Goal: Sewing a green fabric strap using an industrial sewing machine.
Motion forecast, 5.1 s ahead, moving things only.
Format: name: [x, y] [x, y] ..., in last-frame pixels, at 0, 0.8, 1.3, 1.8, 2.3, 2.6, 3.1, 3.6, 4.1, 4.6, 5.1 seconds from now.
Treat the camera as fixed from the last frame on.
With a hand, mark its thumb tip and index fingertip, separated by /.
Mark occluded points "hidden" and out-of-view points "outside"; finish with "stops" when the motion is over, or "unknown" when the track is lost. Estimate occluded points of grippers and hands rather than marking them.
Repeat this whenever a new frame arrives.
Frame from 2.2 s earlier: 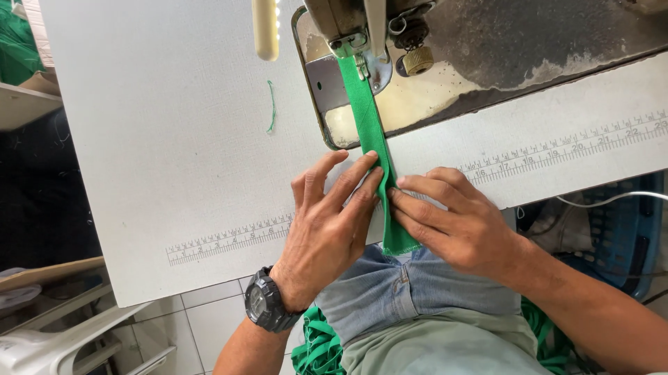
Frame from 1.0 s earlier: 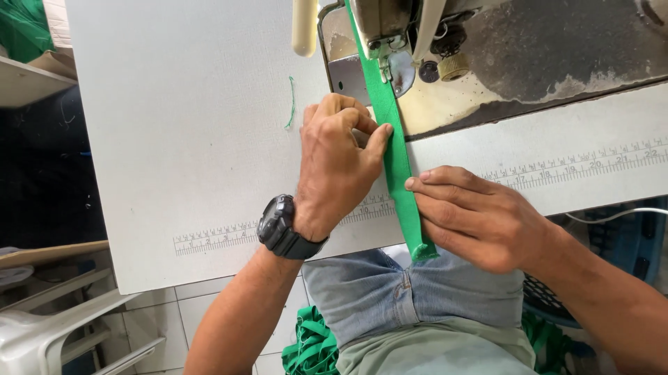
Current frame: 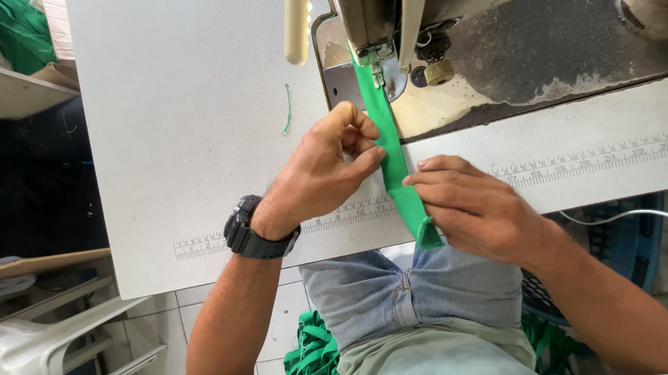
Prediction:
green fabric strap: [391, 154] [391, 153] [391, 153] [388, 155] [390, 158] [391, 156] [390, 160] [390, 151] [386, 148] [387, 145] [388, 135]
left hand: [379, 148]/[369, 142] [375, 141]/[359, 162] [354, 139]/[358, 153] [384, 139]/[385, 121] [385, 142]/[386, 129] [386, 142]/[390, 126] [393, 152]/[401, 129] [400, 164]/[394, 147] [359, 58]/[373, 54] [343, 62]/[355, 70] [338, 43]/[342, 44]
right hand: [423, 219]/[419, 211] [424, 221]/[418, 213] [419, 214]/[416, 211] [401, 220]/[402, 216] [402, 220]/[401, 210] [403, 222]/[402, 214] [397, 221]/[402, 216] [410, 213]/[403, 211] [410, 210]/[403, 215] [418, 203]/[408, 211] [415, 177]/[404, 186]

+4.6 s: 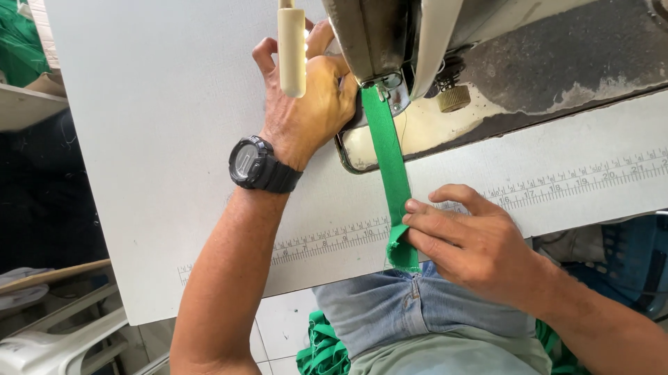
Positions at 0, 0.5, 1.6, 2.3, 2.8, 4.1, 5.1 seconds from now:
green fabric strap: [390, 165] [391, 152] [380, 114] [387, 144] [382, 144] [382, 137] [383, 129]
left hand: [340, 76]/[353, 83] [333, 55]/[338, 55] [315, 8]/outside [409, 209]/[393, 177] [406, 207]/[384, 179] [391, 194]/[398, 185] [397, 168]/[395, 141]
right hand: [426, 231]/[415, 236] [422, 201]/[410, 210] [406, 149]/[393, 153] [424, 177]/[416, 166] [462, 110]/[466, 97] [412, 196]/[415, 192] [412, 193]/[405, 183]

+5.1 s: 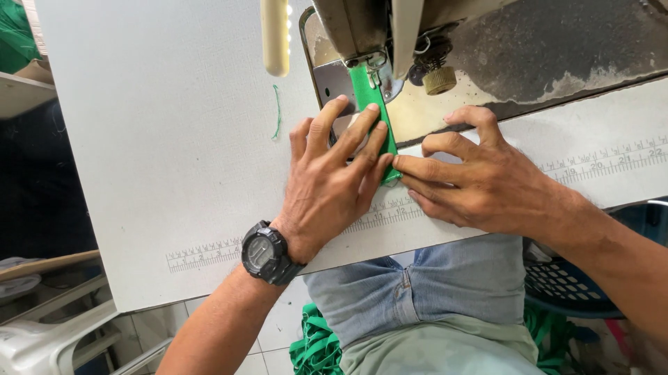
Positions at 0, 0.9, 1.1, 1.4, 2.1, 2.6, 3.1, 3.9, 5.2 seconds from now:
green fabric strap: [375, 115] [371, 110] [372, 104] [373, 94] [370, 105] [371, 106] [371, 109] [373, 106] [374, 88]
left hand: [388, 154]/[386, 126] [380, 160]/[390, 146] [378, 155]/[390, 140] [381, 142]/[389, 130] [378, 147]/[385, 140] [380, 146]/[383, 142] [381, 170]/[383, 146] [386, 179]/[387, 142] [368, 122]/[373, 87]
right hand: [402, 180]/[396, 169] [400, 177]/[400, 169] [398, 173]/[399, 164] [401, 162]/[400, 150] [405, 164]/[399, 154] [403, 163]/[396, 150] [404, 168]/[398, 135] [402, 166]/[396, 141] [389, 145]/[400, 106]

